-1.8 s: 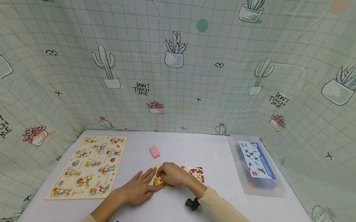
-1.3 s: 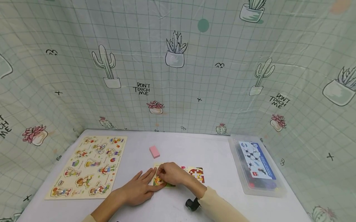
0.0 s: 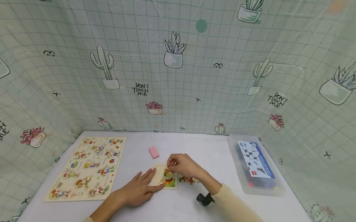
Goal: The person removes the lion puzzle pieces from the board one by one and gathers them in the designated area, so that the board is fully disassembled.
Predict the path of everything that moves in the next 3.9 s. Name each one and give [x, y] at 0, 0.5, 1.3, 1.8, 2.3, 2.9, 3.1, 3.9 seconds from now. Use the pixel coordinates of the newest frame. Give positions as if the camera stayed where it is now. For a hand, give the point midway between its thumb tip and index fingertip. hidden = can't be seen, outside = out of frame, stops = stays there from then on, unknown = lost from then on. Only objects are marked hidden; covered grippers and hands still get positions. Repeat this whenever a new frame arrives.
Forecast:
yellow-orange lion puzzle corner piece: [168, 174] [182, 179] [183, 187] stops
right hand: [170, 168] [184, 174] [184, 181] [184, 182] [184, 182] [182, 177] [179, 176] [167, 178]

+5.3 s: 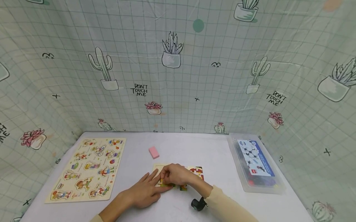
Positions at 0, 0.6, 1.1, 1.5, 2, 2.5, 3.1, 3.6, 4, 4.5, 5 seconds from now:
yellow-green lion puzzle edge piece: [165, 182] [171, 180] [184, 175] [187, 177] [193, 186] stops
right hand: [165, 180] [172, 174] [186, 173] [187, 174] [193, 181] [193, 183] [193, 183] [192, 181] [185, 177] [174, 179] [174, 178]

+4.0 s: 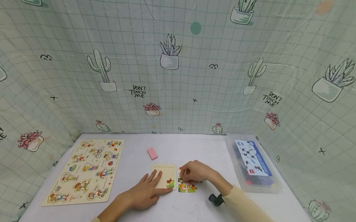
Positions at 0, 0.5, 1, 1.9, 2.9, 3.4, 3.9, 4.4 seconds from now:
green-red lion puzzle corner piece: [171, 183] [171, 184] [171, 184] [182, 180] [200, 188] stops
right hand: [184, 178] [173, 180] [172, 179] [183, 175] [201, 181] stops

